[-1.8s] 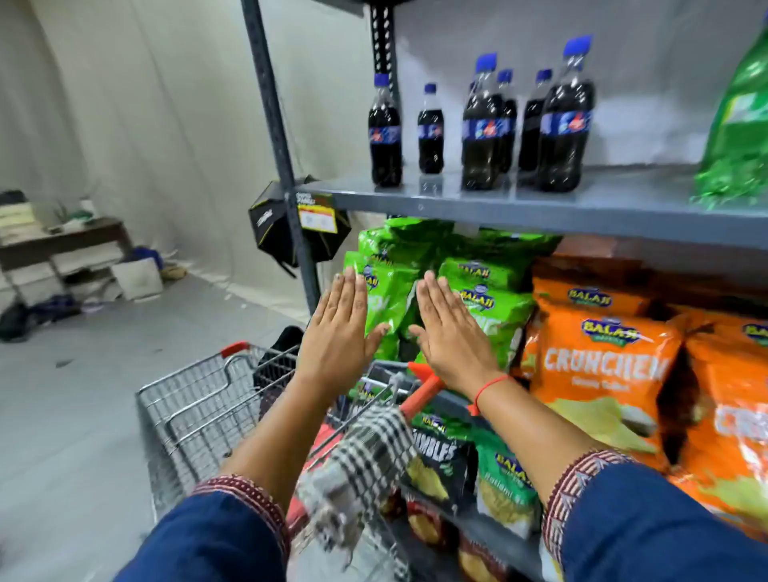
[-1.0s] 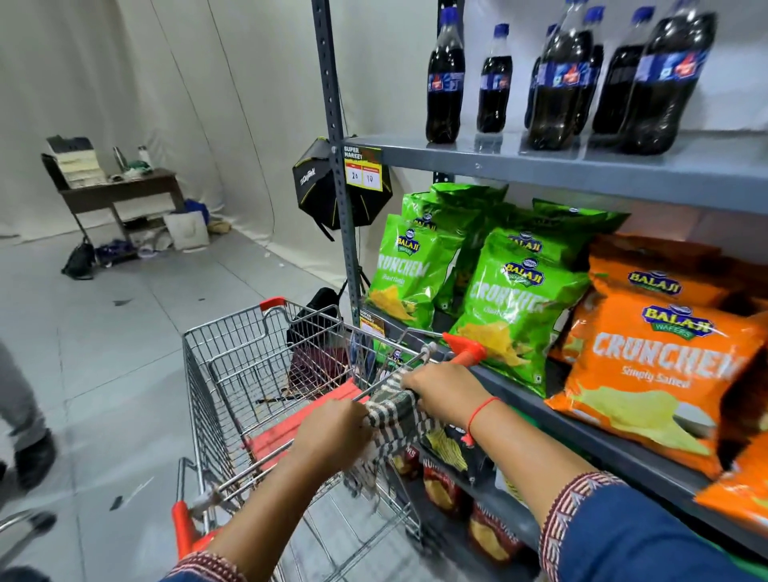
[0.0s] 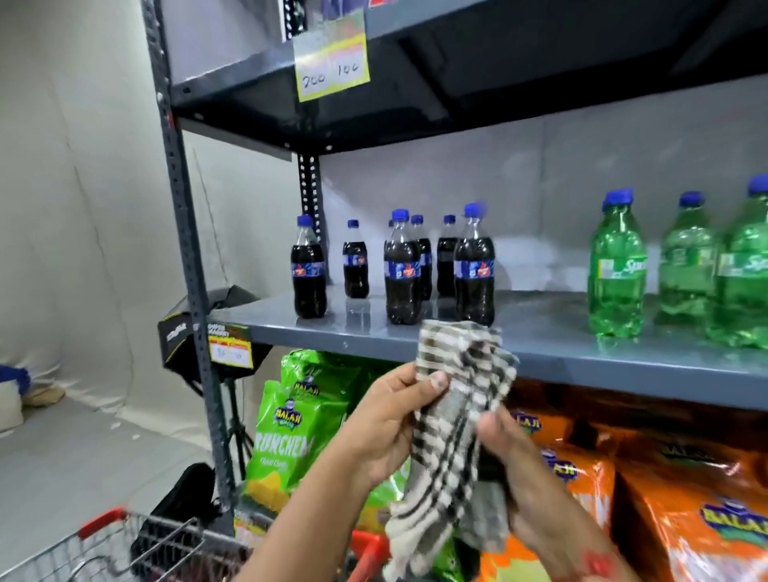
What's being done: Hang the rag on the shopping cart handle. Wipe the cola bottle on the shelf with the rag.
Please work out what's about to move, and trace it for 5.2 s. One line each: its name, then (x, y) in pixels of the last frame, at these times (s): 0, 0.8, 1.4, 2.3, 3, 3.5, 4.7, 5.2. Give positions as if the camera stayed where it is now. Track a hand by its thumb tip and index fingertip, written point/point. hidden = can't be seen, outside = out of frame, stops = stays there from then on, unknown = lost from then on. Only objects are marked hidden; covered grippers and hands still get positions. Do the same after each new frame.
black and white checkered rag: (454, 432) (376, 243) (387, 283) (400, 279) (395, 271) (398, 265) (385, 263) (390, 269)
left hand: (448, 383)/(457, 377) (418, 205)/(424, 210) stops
right hand: (480, 428)/(435, 379) (407, 272)/(423, 193) (385, 286)/(391, 232) (363, 319)/(374, 271) (398, 291)/(384, 272) (398, 283)/(388, 249) (393, 284)/(377, 265) (399, 286)/(380, 272)

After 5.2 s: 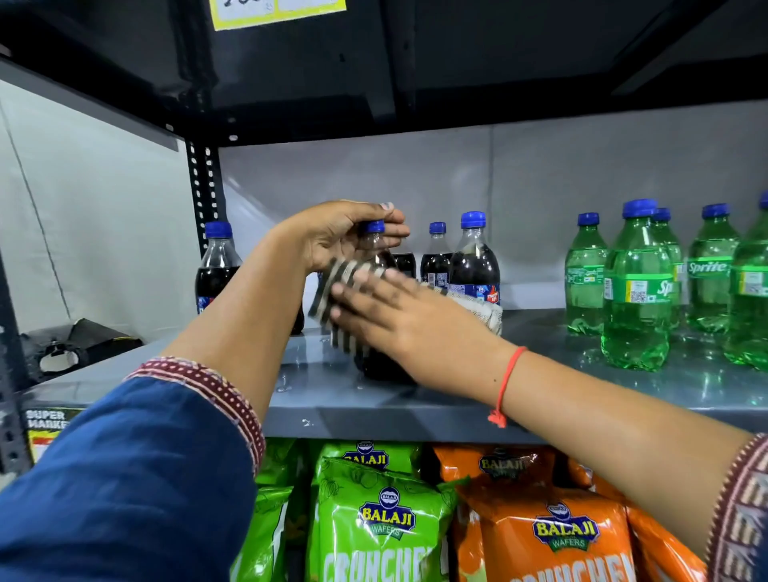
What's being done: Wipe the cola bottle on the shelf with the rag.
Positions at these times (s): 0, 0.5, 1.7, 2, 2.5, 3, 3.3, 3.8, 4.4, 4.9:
black and white checkered rag: (390, 306) (386, 300) (473, 314) (471, 303) (467, 325) (468, 317) (466, 321) (467, 326) (477, 298) (595, 291)
left hand: (391, 210)/(407, 222) (392, 209)/(406, 220) (480, 209)/(495, 216) (481, 207)/(497, 216) (480, 206)/(497, 214) (482, 206)/(495, 214) (483, 207)/(496, 214) (482, 206)/(498, 215) (484, 207)/(497, 217) (524, 136)/(513, 158)
right hand: (382, 325)/(344, 305) (387, 319)/(345, 293) (477, 338)/(447, 294) (478, 322)/(452, 276) (482, 339)/(446, 297) (478, 336)/(450, 285) (481, 326)/(448, 283) (491, 329)/(445, 303) (521, 277)/(463, 285) (695, 289)/(588, 270)

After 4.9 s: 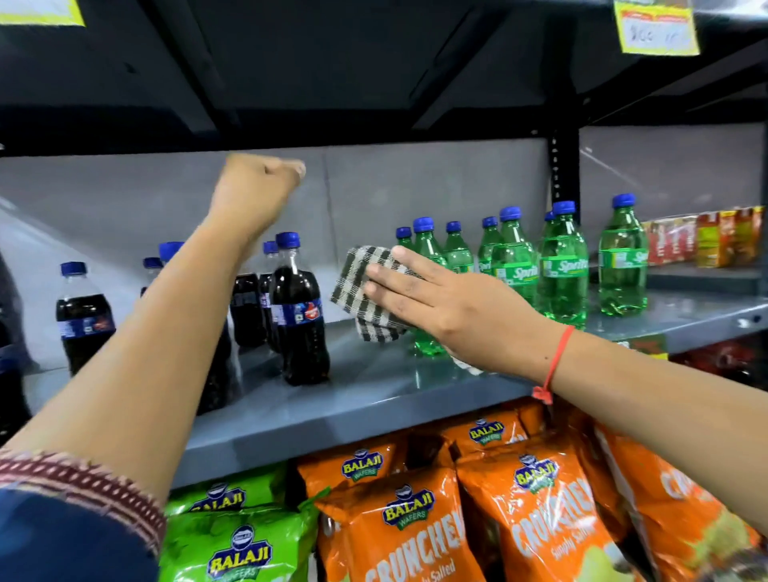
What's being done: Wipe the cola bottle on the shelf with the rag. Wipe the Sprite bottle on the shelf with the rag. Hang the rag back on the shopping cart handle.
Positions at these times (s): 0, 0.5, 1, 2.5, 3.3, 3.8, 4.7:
black and white checkered rag: (384, 298) (438, 299) (423, 298) (419, 294) (432, 294) (490, 263) outside
left hand: (314, 164)/(309, 183) (443, 212)/(434, 230) (436, 214)/(440, 226) (435, 215)/(438, 228) (438, 217)/(435, 232) (458, 202)/(458, 189) outside
right hand: (447, 288)/(379, 279) (470, 291)/(424, 284) (437, 320)/(410, 281) (449, 295)/(409, 271) (445, 288)/(424, 265) (467, 194)/(453, 209) (395, 551)/(383, 534)

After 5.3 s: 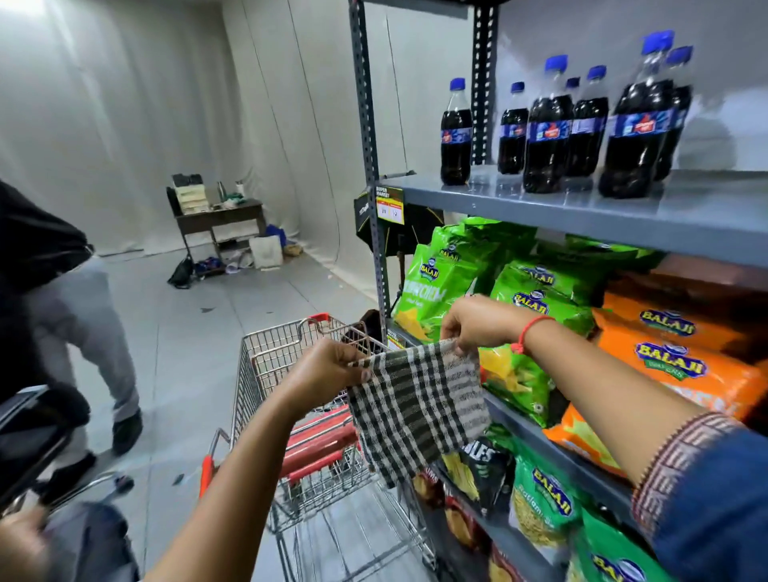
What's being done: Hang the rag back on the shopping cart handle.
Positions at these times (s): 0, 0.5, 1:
black and white checkered rag: (416, 408) (387, 424) (397, 428)
left hand: (368, 377)/(370, 380) (341, 396)/(349, 399) (349, 407)/(351, 415)
right hand: (461, 353)/(445, 351) (422, 359)/(409, 367) (423, 368)/(412, 371)

